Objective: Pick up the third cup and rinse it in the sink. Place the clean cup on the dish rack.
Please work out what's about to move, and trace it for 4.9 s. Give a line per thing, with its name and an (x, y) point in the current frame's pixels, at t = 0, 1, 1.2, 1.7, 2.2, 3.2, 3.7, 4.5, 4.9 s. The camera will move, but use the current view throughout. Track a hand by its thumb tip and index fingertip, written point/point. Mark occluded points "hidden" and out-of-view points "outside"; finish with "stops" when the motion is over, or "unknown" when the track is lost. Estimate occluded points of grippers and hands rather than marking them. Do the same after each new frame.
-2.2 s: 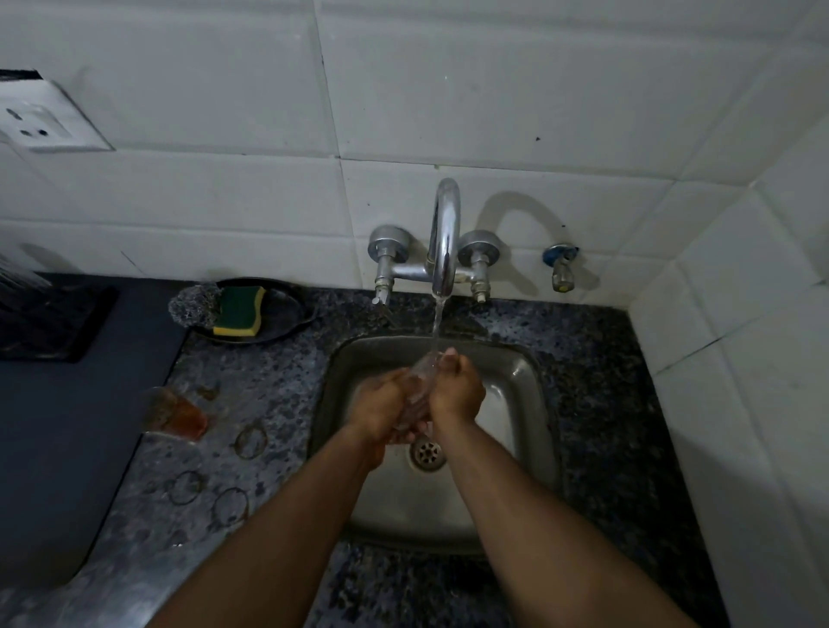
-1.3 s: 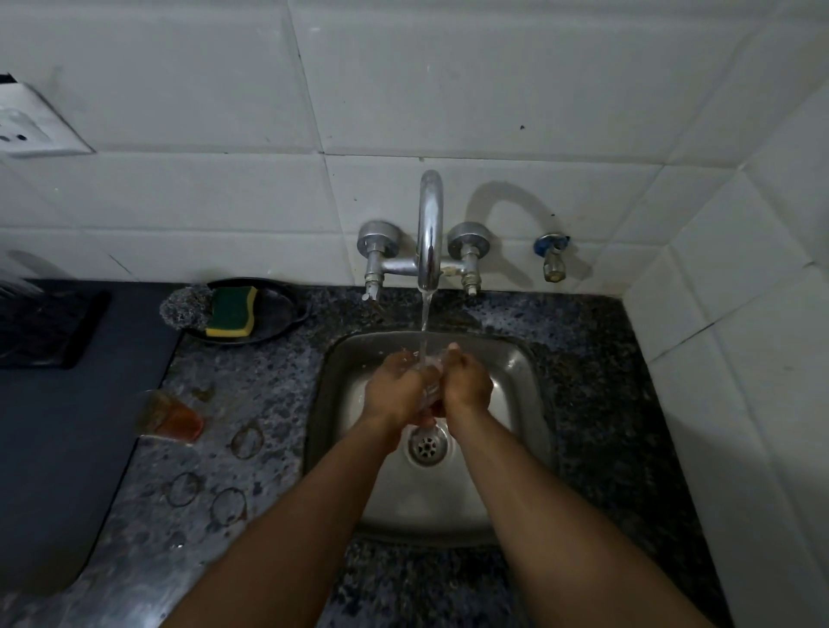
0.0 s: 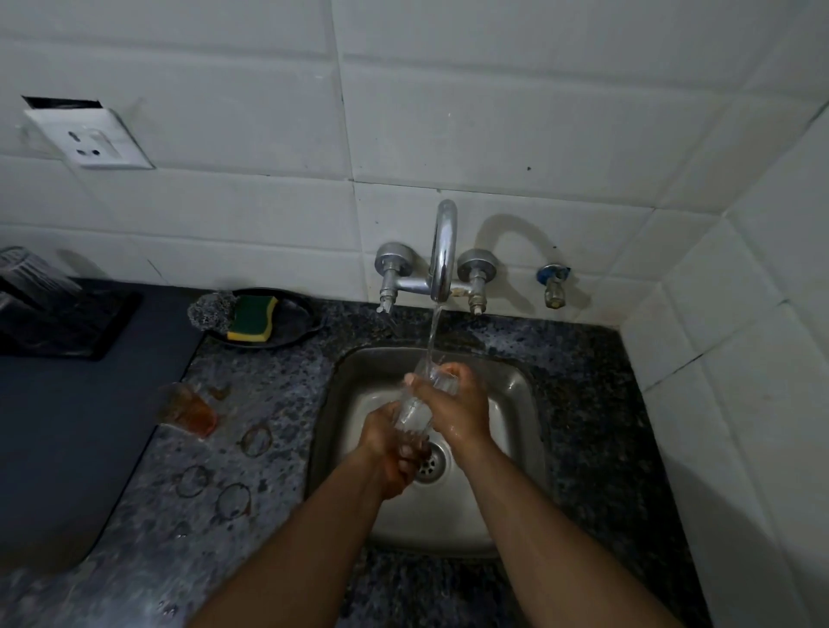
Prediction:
tall ribbed clear glass: (425, 404) (491, 415) (487, 411) (459, 404) (434, 392) (436, 386) (434, 374) (417, 426) (197, 478)
left hand: (399, 406)/(429, 427) (380, 314)/(379, 311) (383, 315)/(378, 311) (380, 315)/(377, 310) (379, 317)/(376, 312) (381, 315)/(377, 310) (380, 316)/(376, 312) (373, 383)/(361, 386) (178, 478)/(177, 489)
right hand: (406, 374)/(433, 372) (456, 415)/(481, 410) (458, 415)/(475, 408) (440, 418)/(461, 396) (433, 394)/(445, 379) (422, 384)/(441, 356) (419, 375)/(443, 345) (408, 417)/(431, 384) (200, 469)/(212, 429)

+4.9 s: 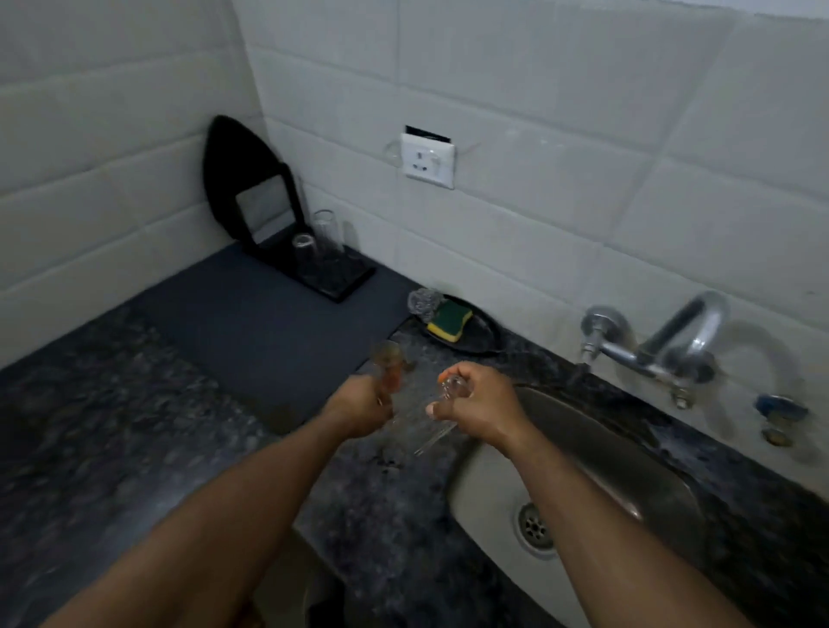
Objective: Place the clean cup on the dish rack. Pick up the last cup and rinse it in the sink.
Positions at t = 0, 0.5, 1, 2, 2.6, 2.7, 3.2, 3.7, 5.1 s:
tall ribbed clear glass: (438, 414) (303, 326) (332, 261) (349, 242) stops
small clear glass cup: (389, 366) (389, 366) (389, 366) (389, 366) (389, 366) (389, 366) (389, 366) (389, 366) (581, 432)
left hand: (386, 410)/(379, 418) (289, 339)/(282, 339) (303, 318)/(294, 293) (322, 316)/(317, 293) (325, 320)/(316, 297) (325, 320)/(317, 296) (324, 317)/(314, 292) (332, 323)/(320, 320) (533, 430)/(526, 414)
right hand: (425, 410)/(440, 387) (285, 318)/(299, 297) (318, 251)/(329, 234) (334, 230)/(348, 213) (335, 230)/(348, 212) (337, 233)/(349, 218) (336, 242)/(354, 210) (344, 287)/(358, 274) (566, 454)/(589, 419)

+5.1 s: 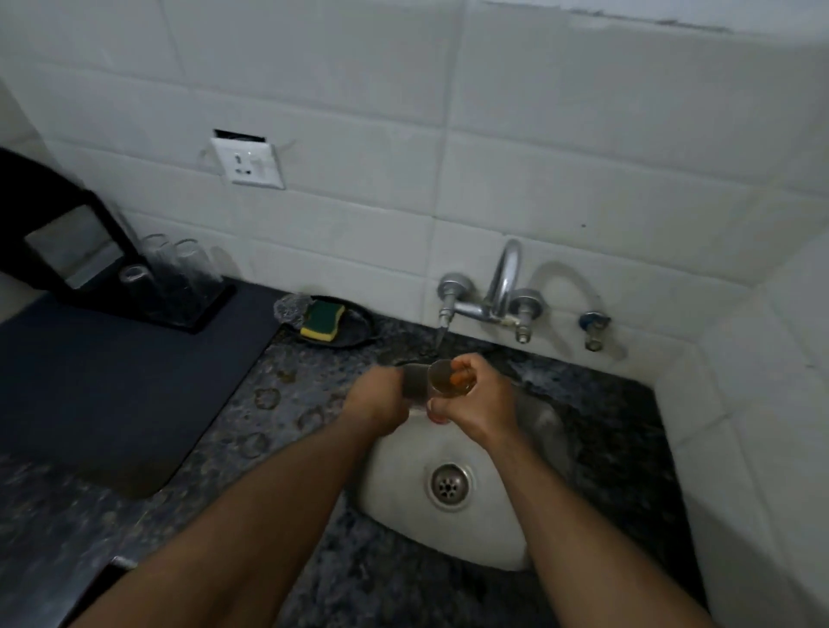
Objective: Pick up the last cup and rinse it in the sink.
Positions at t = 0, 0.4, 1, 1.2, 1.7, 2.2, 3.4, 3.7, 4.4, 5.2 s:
small clear glass cup: (447, 387) (481, 364) (485, 369) (487, 369) (478, 372) (460, 376) (467, 379) (467, 372) (465, 378) (474, 387)
left hand: (407, 399)/(400, 387) (453, 322)/(440, 328) (449, 321)/(437, 329) (447, 323)/(437, 327) (460, 412)/(476, 380) (445, 402)/(461, 382) (470, 412)/(475, 376) (479, 405)/(475, 368) (473, 414)/(474, 377) (472, 417)/(482, 386)
right hand: (433, 411)/(447, 374) (465, 376)/(483, 346) (467, 383)/(487, 353) (471, 384)/(489, 354) (462, 384)/(484, 353) (453, 385)/(454, 396) (466, 397)/(472, 404) (464, 388)/(474, 399) (462, 392)/(473, 405) (470, 402)/(475, 391)

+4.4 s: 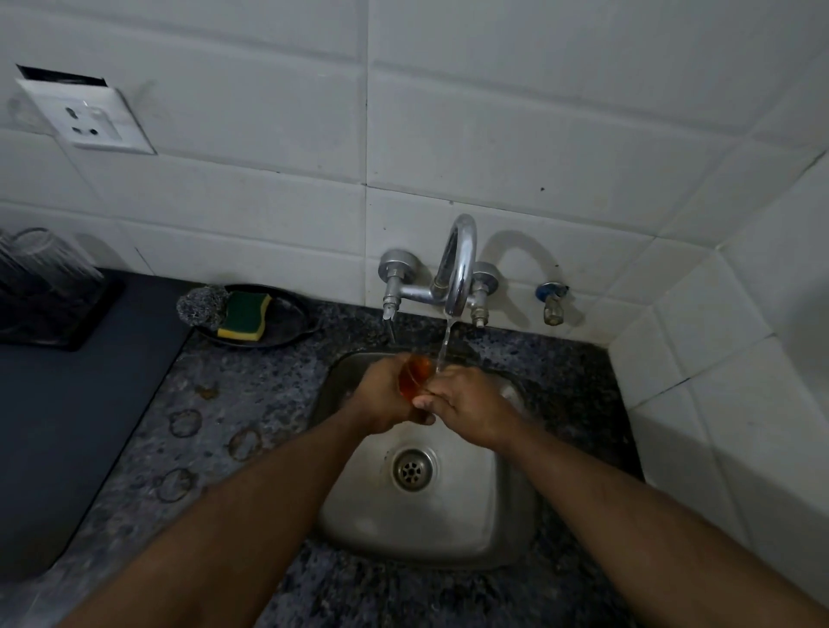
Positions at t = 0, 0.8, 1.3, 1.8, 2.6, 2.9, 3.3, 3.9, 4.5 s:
small clear glass cup: (417, 379) (428, 388) (411, 416) (422, 400) (412, 391) (412, 388) (418, 386) (413, 414) (416, 394)
left hand: (430, 421)/(427, 376) (429, 424)/(437, 385) (420, 404)/(424, 410) (401, 377)/(415, 392) (406, 363)/(417, 379) (406, 365)/(420, 384) (408, 362)/(417, 371) (406, 395)/(420, 415) (405, 374)/(415, 386)
right hand: (415, 399)/(429, 411) (426, 410)/(429, 395) (419, 391)/(404, 392) (429, 371)/(434, 393) (399, 401)/(417, 414) (405, 394)/(414, 410) (411, 406)/(410, 415) (413, 428)/(425, 419) (411, 420)/(418, 422)

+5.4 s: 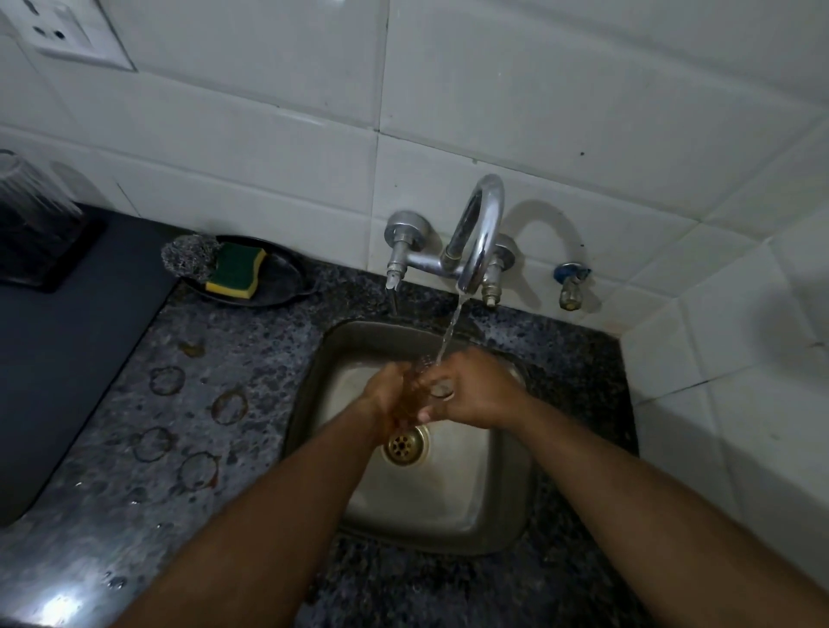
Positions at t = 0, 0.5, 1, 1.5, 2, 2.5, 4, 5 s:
small clear glass cup: (429, 387) (418, 379) (414, 380) (425, 370) (418, 378) (434, 378) (426, 356) (413, 364)
left hand: (413, 370)/(433, 382) (406, 346)/(434, 366) (432, 375)/(429, 356) (428, 371)/(436, 351) (418, 356)/(421, 354) (412, 371)/(421, 356) (410, 352)/(443, 361) (418, 337)/(438, 359)
right hand: (418, 414)/(416, 390) (403, 393)/(420, 347) (429, 360)/(405, 359) (438, 349)/(419, 349) (422, 347)/(412, 360) (445, 355)/(447, 381) (407, 355)/(442, 324) (414, 365)/(417, 342)

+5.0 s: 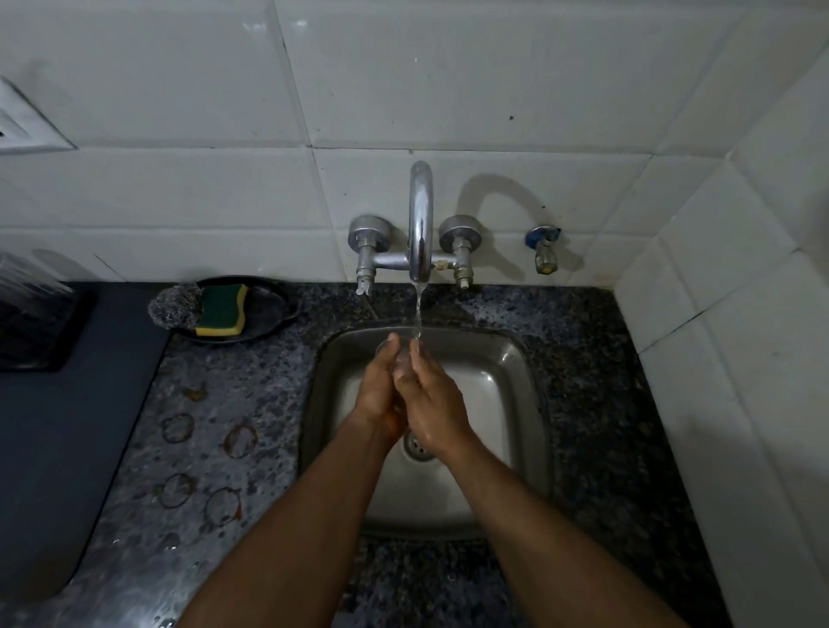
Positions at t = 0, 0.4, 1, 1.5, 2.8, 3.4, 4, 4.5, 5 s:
small clear glass cup: (400, 364) (403, 358) (418, 381) (392, 360) (416, 350) (423, 375) (427, 383) (422, 371) (419, 378)
left hand: (399, 337)/(422, 353) (387, 338)/(430, 343) (399, 339)/(439, 352) (378, 320)/(415, 340) (365, 293)/(357, 296) (405, 348)/(428, 364) (409, 357)/(437, 377) (402, 378)/(432, 384) (375, 411)/(354, 380)
right hand: (400, 365)/(401, 342) (400, 364)/(402, 345) (433, 368)/(430, 348) (393, 408)/(392, 364) (395, 375)/(417, 330) (425, 405)/(417, 365) (431, 403)/(430, 356) (415, 401)/(417, 362) (406, 392)/(417, 354)

